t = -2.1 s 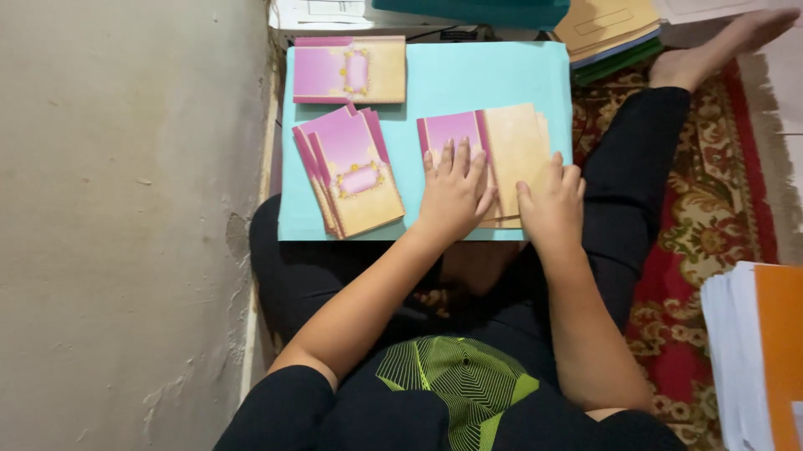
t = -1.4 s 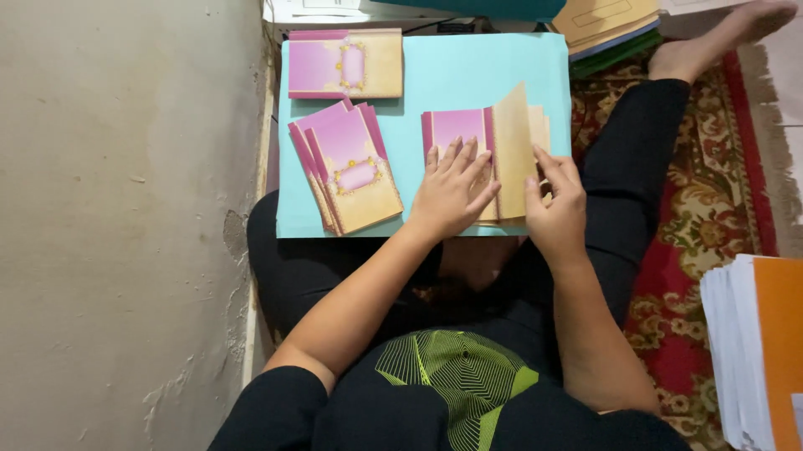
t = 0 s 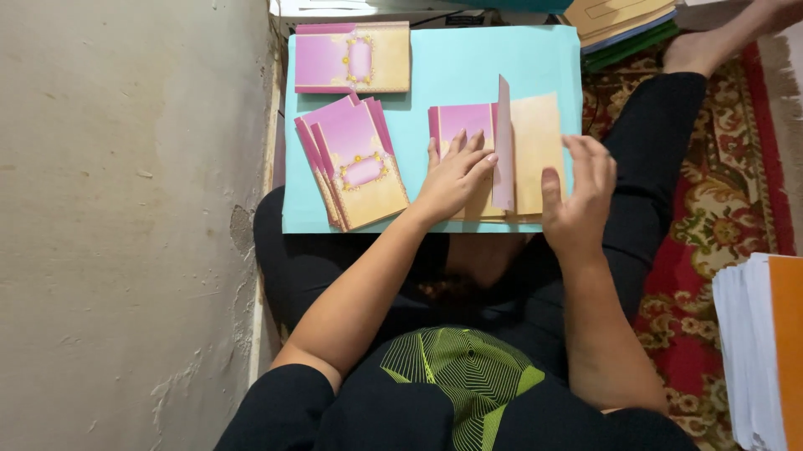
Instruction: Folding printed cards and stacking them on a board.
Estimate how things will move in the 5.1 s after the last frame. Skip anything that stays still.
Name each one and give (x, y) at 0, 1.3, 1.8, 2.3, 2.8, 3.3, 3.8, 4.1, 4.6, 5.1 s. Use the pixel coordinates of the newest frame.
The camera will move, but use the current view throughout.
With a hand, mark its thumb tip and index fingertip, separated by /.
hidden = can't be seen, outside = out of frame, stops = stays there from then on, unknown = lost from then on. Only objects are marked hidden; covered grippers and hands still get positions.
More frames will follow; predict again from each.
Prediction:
pink and gold printed card: (487, 157) (489, 165) (484, 165) (483, 168) (484, 169) (488, 155) (488, 152) (490, 159) (433, 159) (359, 169)
left hand: (493, 156)/(496, 157) (500, 178)/(512, 144) (502, 167)/(507, 132) (505, 152)/(518, 118) (503, 150)/(512, 114) (508, 137)/(509, 95) (511, 133)/(514, 94) (517, 186)/(531, 144) (457, 201)/(475, 172) (451, 192)/(425, 157)
right hand: (542, 169)/(560, 134) (514, 183)/(515, 150) (520, 171)/(513, 133) (518, 203)/(514, 163) (517, 210)/(511, 170) (515, 187)/(518, 147) (510, 169)/(518, 136) (529, 196)/(524, 155) (527, 191)/(517, 150) (507, 184)/(516, 159)

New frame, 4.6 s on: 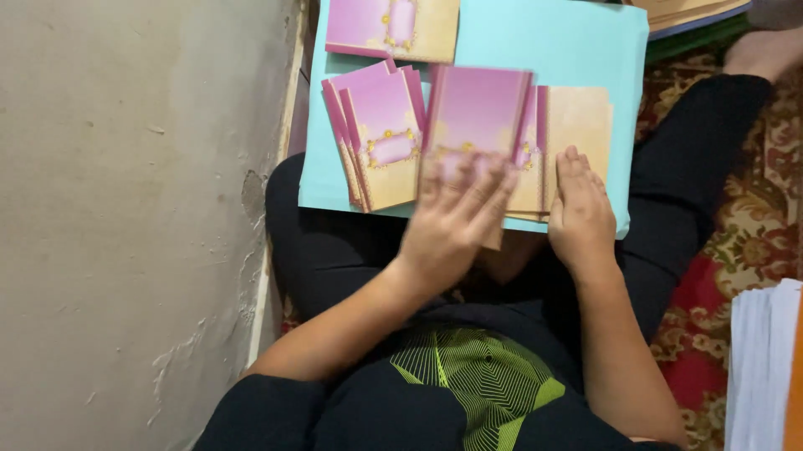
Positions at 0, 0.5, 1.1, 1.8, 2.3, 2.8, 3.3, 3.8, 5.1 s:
pink and gold printed card: (472, 153) (391, 155) stops
pink and gold printed card: (552, 144) (552, 144) (552, 144) (549, 157) (552, 150) (523, 166) (517, 164) (512, 168) (511, 171)
left hand: (493, 201)/(519, 174) (484, 189)/(460, 148) (535, 179)/(538, 137) (557, 192)/(544, 138) (553, 191)/(588, 156) (540, 218)/(547, 171) (527, 152)/(526, 107) (525, 152)/(522, 111) (525, 143)/(531, 105)
right hand: (563, 196)/(560, 151) (542, 185)/(555, 159) (566, 189)/(601, 168) (590, 186)/(621, 150) (536, 190)/(538, 159) (549, 176)/(543, 161) (540, 201)/(534, 187) (543, 183)/(531, 141) (533, 165)/(533, 128)

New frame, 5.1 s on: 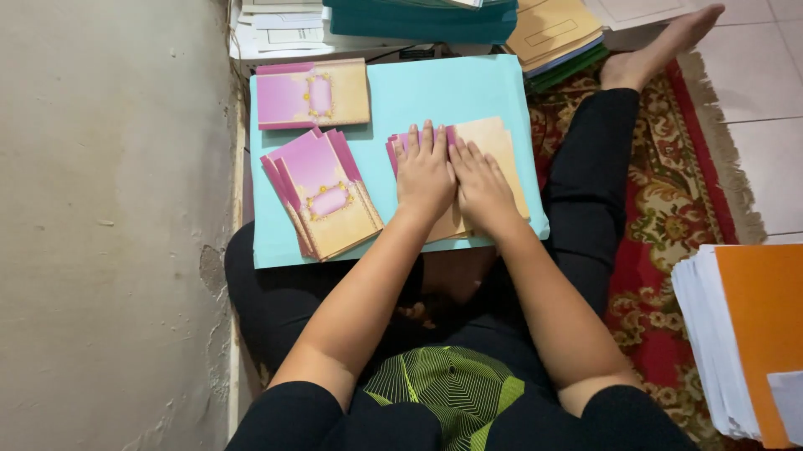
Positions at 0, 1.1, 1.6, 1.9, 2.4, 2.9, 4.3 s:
pink and gold printed card: (429, 185) (428, 185) (429, 180) (431, 180) (430, 215) (336, 180) (335, 186)
left hand: (447, 160)/(443, 128) (445, 158)/(443, 128) (451, 150)/(446, 122) (451, 146)/(444, 119) (452, 276)/(457, 204) (366, 199)/(377, 169) (478, 206)/(463, 164)
right hand: (457, 178)/(449, 147) (461, 223)/(460, 184) (456, 182)/(451, 143) (464, 213)/(466, 175) (468, 187)/(464, 172) (463, 188)/(464, 171) (521, 196)/(524, 173)

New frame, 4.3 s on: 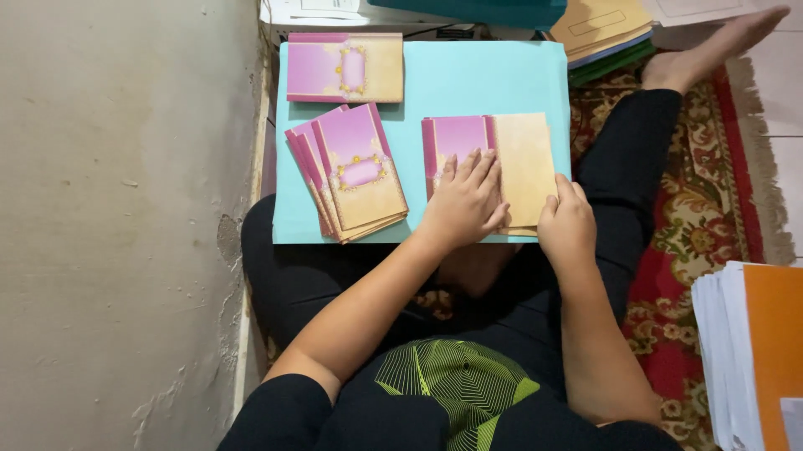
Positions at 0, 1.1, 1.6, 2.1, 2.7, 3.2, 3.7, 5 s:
pink and gold printed card: (494, 172) (503, 155) (457, 174) (453, 180) (452, 181) (451, 182) (453, 179) (459, 204)
left hand: (508, 205)/(497, 160) (512, 205)/(522, 159) (503, 243)/(494, 177) (475, 164)/(472, 127) (474, 166)/(468, 126) (470, 160)/(469, 123) (470, 153)/(467, 120) (466, 232)/(501, 210)
right hand: (553, 200)/(558, 176) (536, 184)/(544, 159) (495, 191)/(488, 171) (502, 216)/(488, 183) (500, 204)/(479, 168) (485, 172)/(470, 139) (493, 178)/(474, 143) (501, 174)/(485, 148)

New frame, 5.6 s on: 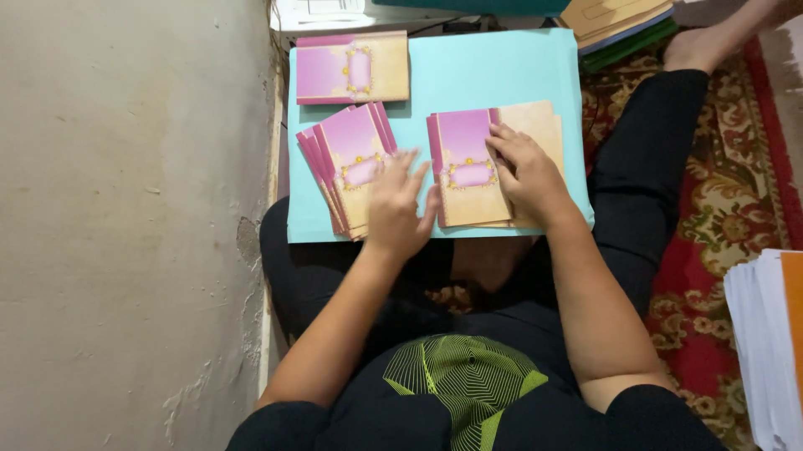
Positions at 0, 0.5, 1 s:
left hand: (438, 188)/(429, 161) (496, 168)/(498, 141) (495, 165)/(497, 147)
right hand: (499, 163)/(484, 139) (545, 174)/(558, 154) (555, 171)/(551, 141)

